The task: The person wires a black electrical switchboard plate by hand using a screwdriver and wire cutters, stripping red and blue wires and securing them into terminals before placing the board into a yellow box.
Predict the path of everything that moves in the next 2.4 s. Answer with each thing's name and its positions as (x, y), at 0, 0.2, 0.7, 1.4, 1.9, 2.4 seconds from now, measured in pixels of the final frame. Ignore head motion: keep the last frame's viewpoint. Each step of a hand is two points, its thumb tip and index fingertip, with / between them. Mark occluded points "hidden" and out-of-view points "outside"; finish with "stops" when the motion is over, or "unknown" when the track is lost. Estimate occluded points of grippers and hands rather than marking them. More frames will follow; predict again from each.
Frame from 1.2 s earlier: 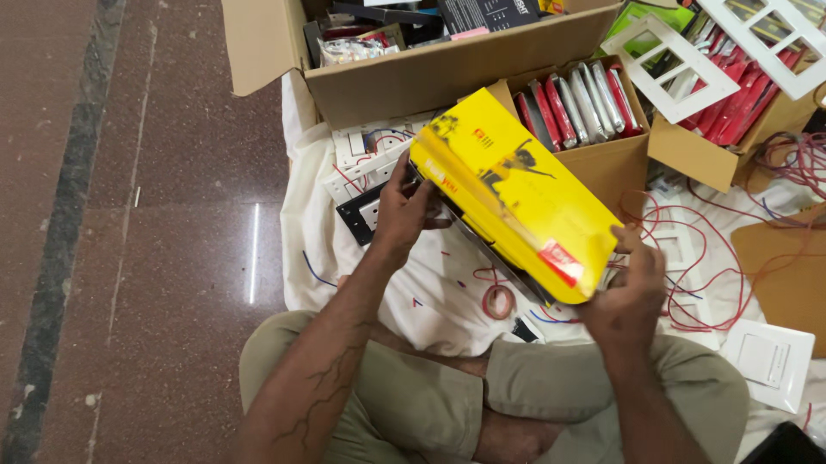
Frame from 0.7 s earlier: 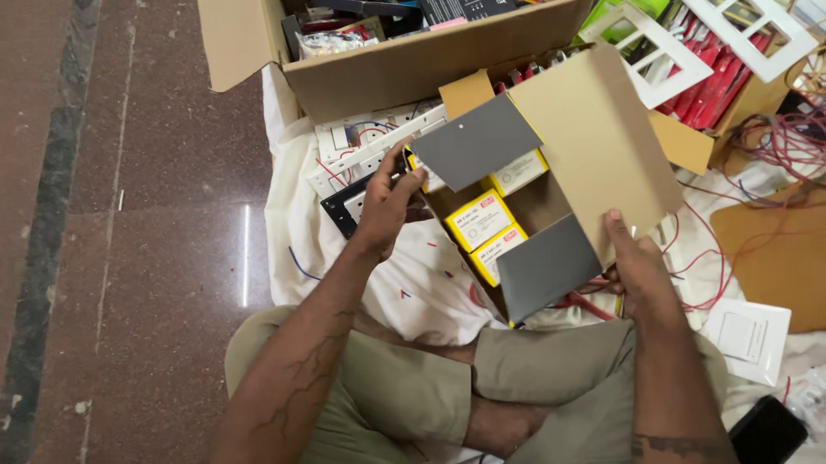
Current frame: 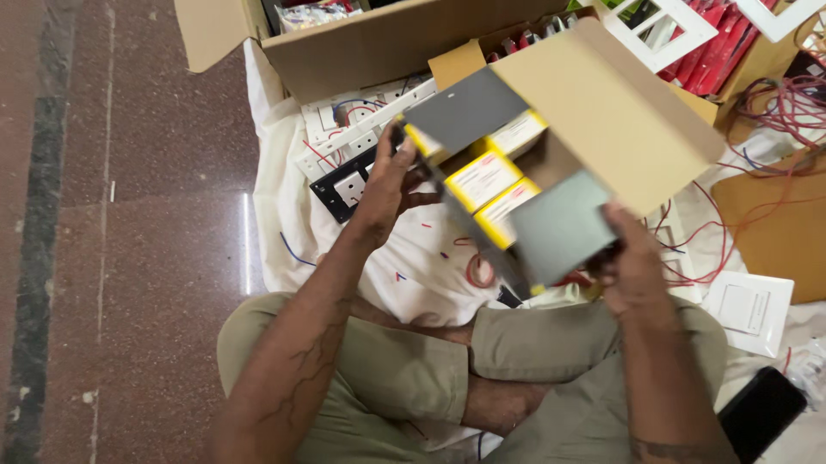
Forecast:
yellow cardboard box with grey flaps: (506, 187) (629, 152) (656, 172) (643, 167) stops
red-handled pliers: (565, 266) (565, 266) (565, 266) (548, 251) (505, 229) (502, 196)
red tape roll: (481, 271) (481, 271) (481, 271) (481, 271) (473, 264) (503, 243)
left hand: (407, 144)/(397, 120) (419, 146)/(420, 126) (436, 167)/(433, 170) (445, 256)/(444, 229) (475, 261)/(477, 218) (498, 237)/(492, 212)
right hand: (608, 209)/(597, 220) (751, 218)/(718, 223) (714, 230)/(699, 241) (550, 263)/(551, 254) (536, 240)/(538, 200) (509, 216)/(509, 182)

